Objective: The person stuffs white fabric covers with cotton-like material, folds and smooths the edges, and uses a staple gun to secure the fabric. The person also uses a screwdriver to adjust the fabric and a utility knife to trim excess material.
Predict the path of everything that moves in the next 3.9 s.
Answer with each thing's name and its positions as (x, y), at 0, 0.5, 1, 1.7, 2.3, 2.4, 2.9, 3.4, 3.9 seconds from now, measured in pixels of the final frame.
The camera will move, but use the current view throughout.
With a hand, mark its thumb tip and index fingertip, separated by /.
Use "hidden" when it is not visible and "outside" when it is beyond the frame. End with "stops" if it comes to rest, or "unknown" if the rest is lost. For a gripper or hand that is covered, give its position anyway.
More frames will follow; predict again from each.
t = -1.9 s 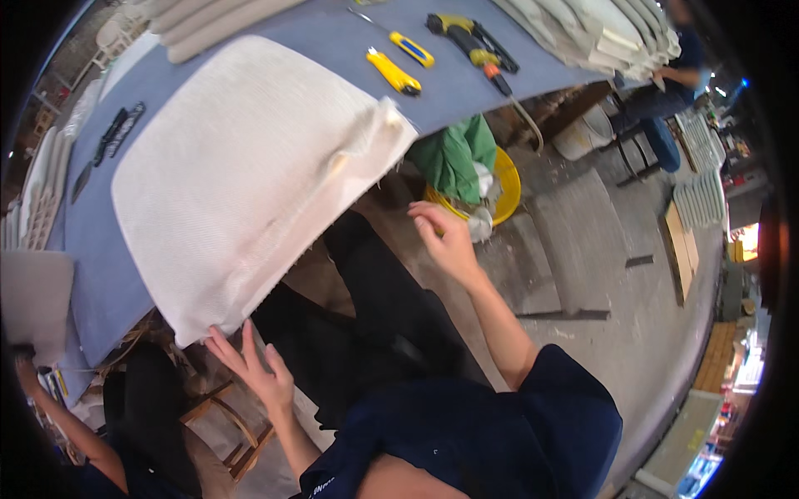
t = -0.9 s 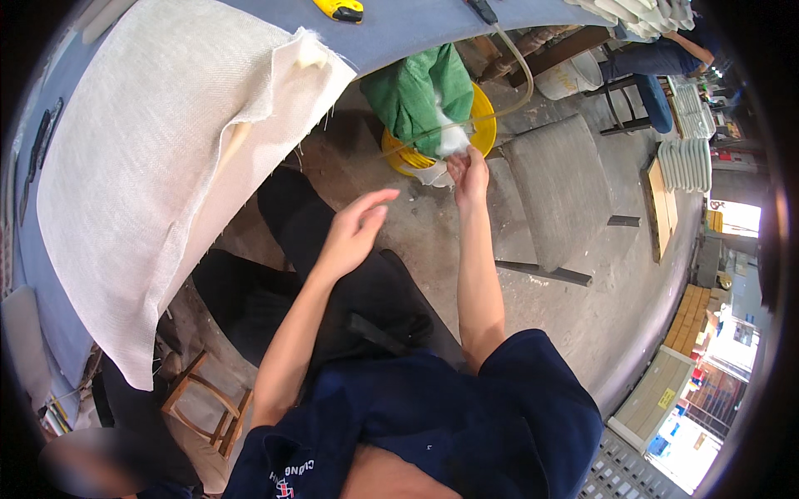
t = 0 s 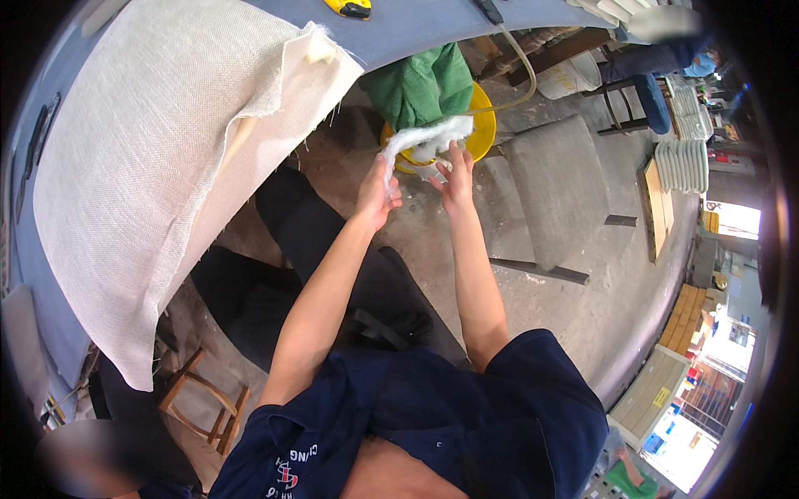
yellow-handled screwdriver: outside outside outside outside outside outside (320, 227) (284, 240) (310, 219)
large wad of white stuffing: (428, 135) (431, 162) (424, 182) hidden hidden hidden hidden hidden hidden
small tuft of white stuffing: hidden hidden hidden (259, 313) (229, 285) (218, 293) (293, 293) (289, 295) (276, 291)
left hand: (381, 154)/(393, 166) (411, 172)/(408, 180) (387, 175)/(388, 180) (252, 309)/(255, 301) (233, 313)/(219, 246) (234, 330)/(210, 261) (282, 308)/(289, 266) (285, 303)/(280, 302) (267, 305)/(263, 301)
right hand: (453, 143)/(458, 148) (438, 149)/(437, 143) (428, 193)/(424, 177) (419, 92)/(428, 72) outside outside (318, 295)/(294, 257) (290, 300)/(292, 288) (289, 282)/(288, 265)

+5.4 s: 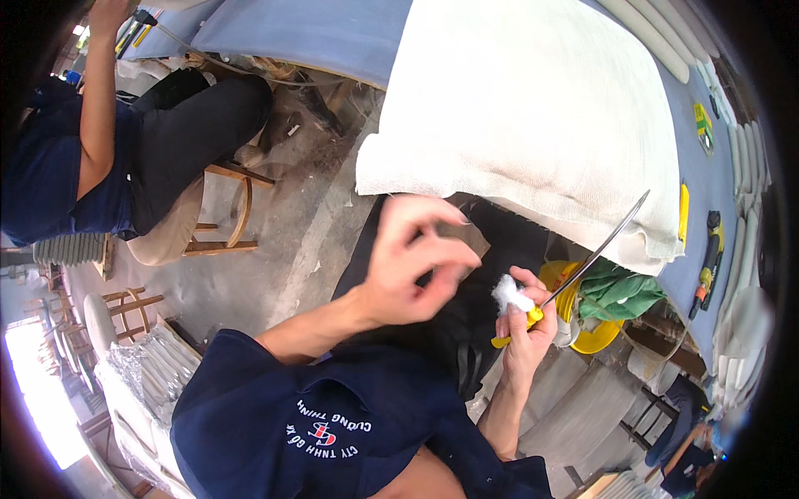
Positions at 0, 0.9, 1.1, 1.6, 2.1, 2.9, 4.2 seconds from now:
yellow-handled screwdriver: (568, 282) (546, 163) (441, 125) (386, 164) (492, 290) (499, 310) (523, 331)
small tuft of white stuffing: (511, 296) (449, 185) (382, 137) (393, 148) (402, 159) hidden hidden
white fabric-covered cushion: (537, 119) (559, 98) (555, 92) (546, 99) (541, 101) (534, 107) (539, 93)
left hand: (448, 255)/(463, 256) (429, 85)/(420, 110) (429, 84)/(424, 113) (406, 117)/(404, 120) (409, 111)/(410, 119) (409, 210)/(410, 179) (395, 194)/(413, 183)
right hand: (516, 300)/(522, 294) (468, 197)/(493, 171) (411, 155)/(403, 129) (381, 224)/(407, 148) (457, 333)/(468, 286) (451, 315)/(455, 257) (449, 280)/(471, 216)

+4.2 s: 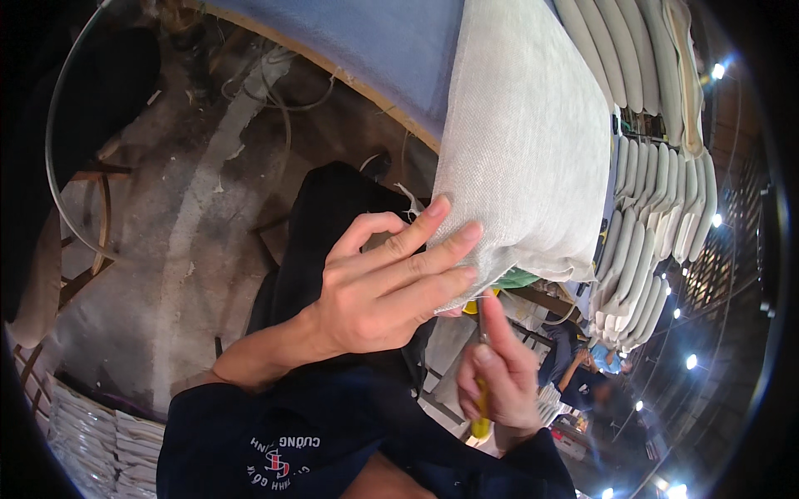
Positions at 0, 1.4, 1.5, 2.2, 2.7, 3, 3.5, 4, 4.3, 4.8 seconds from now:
yellow-handled screwdriver: (482, 343) (465, 328) (465, 325) (465, 330) (477, 343) (491, 320) (493, 334) (500, 299) (498, 300) (481, 314)
left hand: (440, 287)/(458, 274) (378, 193)/(442, 163) (377, 191)/(442, 162) (366, 192)/(450, 172) (374, 208)/(447, 176) (374, 208)/(448, 173) (413, 235)/(470, 177) (451, 227)/(470, 164) (457, 227)/(463, 161) (436, 225)/(426, 123)
right hand: (478, 350)/(483, 286) (457, 346)/(460, 300) (457, 345)/(459, 300) (462, 351)/(462, 302) (473, 359)/(474, 313) (484, 342)/(482, 294) (493, 359)/(485, 313) (497, 316)/(490, 274) (500, 319)/(492, 281) (472, 349)/(470, 313)

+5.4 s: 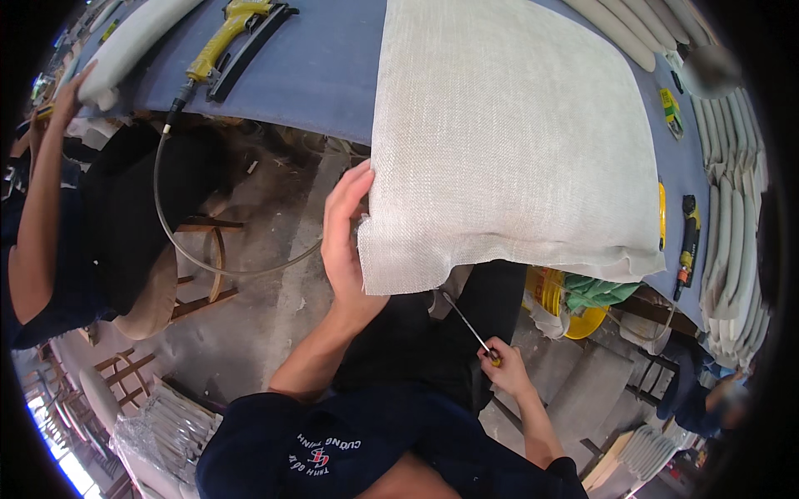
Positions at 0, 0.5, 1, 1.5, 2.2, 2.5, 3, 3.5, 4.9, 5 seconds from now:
yellow-handled screwdriver: (476, 334) (472, 330) (514, 349) (621, 291) (600, 342) (575, 329) (579, 313) (583, 309) (613, 305) (607, 308)
large wad of white stuffing: hidden hidden (617, 293) (612, 291) (614, 299) (604, 290) (594, 289) (593, 291) (614, 300) (619, 298)
white fabric-covered cushion: (512, 143) (538, 162) (513, 127) (517, 113) (551, 148) stops
left hand: (420, 232)/(372, 170) (404, 230)/(365, 158) (314, 146)/(318, 96) (361, 181)/(320, 119) (551, 325)/(561, 314) (588, 290)/(584, 292) (563, 293)/(565, 286) (570, 290)/(564, 285) (513, 330)/(515, 334) (510, 326)/(513, 331)
right hand: (483, 359)/(484, 355) (474, 355)/(475, 351) (510, 339)/(509, 334) (608, 288)/(611, 279) (593, 324)/(604, 310) (572, 323)/(577, 310) (584, 295)/(572, 297) (575, 295)/(571, 295) (612, 301)/(613, 307) (611, 300)/(613, 303)

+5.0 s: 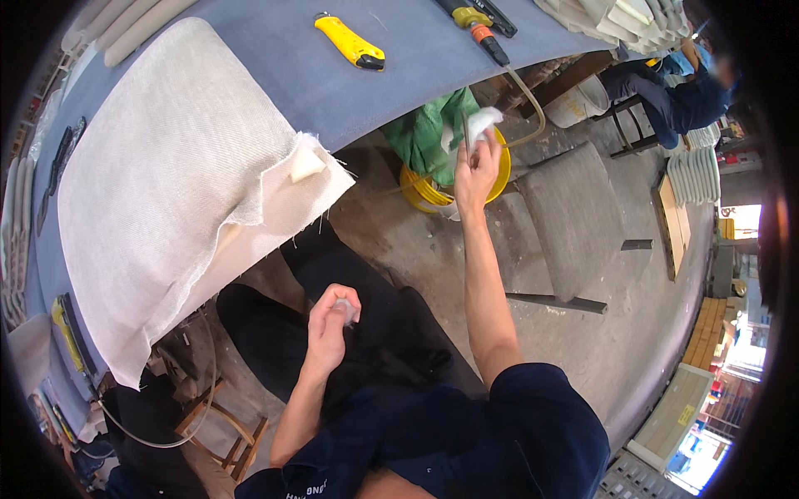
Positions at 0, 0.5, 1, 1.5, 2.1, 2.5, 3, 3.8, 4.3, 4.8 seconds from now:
yellow-handled screwdriver: (468, 150) (473, 147) (480, 181) (501, 160) (492, 177) (486, 188) (492, 177) (418, 249) (390, 275) (472, 255)
large wad of white stuffing: (478, 124) (468, 137) (482, 137) (477, 143) (468, 145) (485, 151) (394, 213) (394, 213) (414, 228) (450, 254)
small tuft of white stuffing: (345, 311) (338, 321) (315, 324) (318, 316) (333, 320) (299, 275) (318, 307) (335, 311) (332, 306) (324, 278)
left hand: (345, 304)/(355, 304) (337, 319)/(345, 313) (315, 318)/(324, 315) (315, 310)/(324, 308) (334, 318)/(347, 307) (294, 278)/(301, 257) (327, 307)/(322, 300) (341, 304)/(340, 304) (339, 297)/(338, 300) (343, 271)/(344, 252)
right hand: (461, 141)/(471, 138) (455, 141)/(454, 140) (488, 140)/(481, 143) (485, 147)/(488, 149) (470, 151)/(469, 146) (481, 174)/(483, 158) (474, 175)/(478, 171) (371, 243)/(369, 241) (375, 242)/(387, 238) (457, 261)/(451, 254)

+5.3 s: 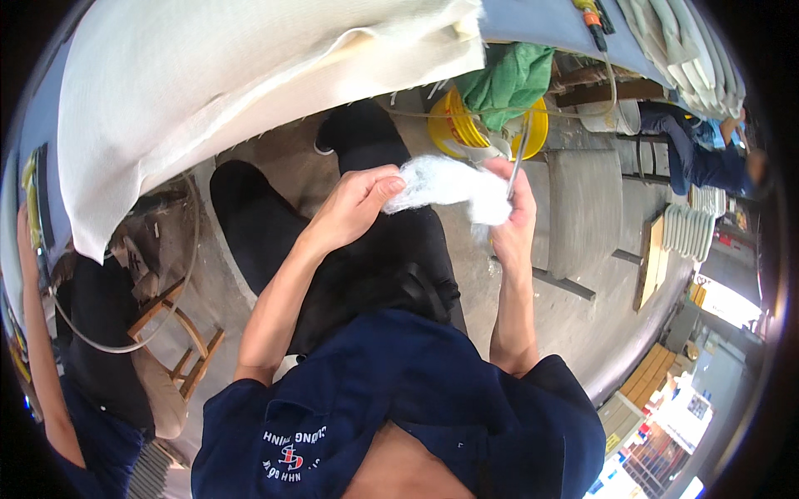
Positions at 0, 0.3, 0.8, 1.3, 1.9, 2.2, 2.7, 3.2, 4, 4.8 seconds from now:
yellow-handled screwdriver: (512, 185) (426, 188) (481, 182) (451, 207) (558, 156) (556, 103) (513, 107) (502, 178) (592, 144) (417, 67)
large wad of white stuffing: (452, 185) (422, 223) (448, 221) (442, 240) (550, 156) (542, 83) (508, 95) (516, 93) stops
small tuft of white stuffing: hidden hidden hidden hidden (288, 230) (262, 227) (269, 251) (404, 145) (519, 82) (450, 15)
white fabric-covered cushion: (225, 69) (225, 69) (225, 69) (225, 69) (225, 69) (225, 69) (225, 69) (225, 69) (211, 2) outside
left hand: (404, 185)/(395, 195) (407, 192)/(400, 208) (413, 202)/(391, 211) (397, 198)/(388, 206) (270, 208)/(261, 229) (245, 219)/(250, 238) (265, 244)/(271, 226) (401, 142)/(415, 120) outside outside
right hand: (476, 193)/(487, 160) (418, 227)/(415, 171) (419, 224)/(426, 207) (410, 230)/(418, 228) (548, 160)/(540, 150) (534, 92)/(552, 93) (500, 106)/(502, 104) (445, 165)/(457, 135) (524, 95)/(541, 74) (428, 66)/(442, 6)

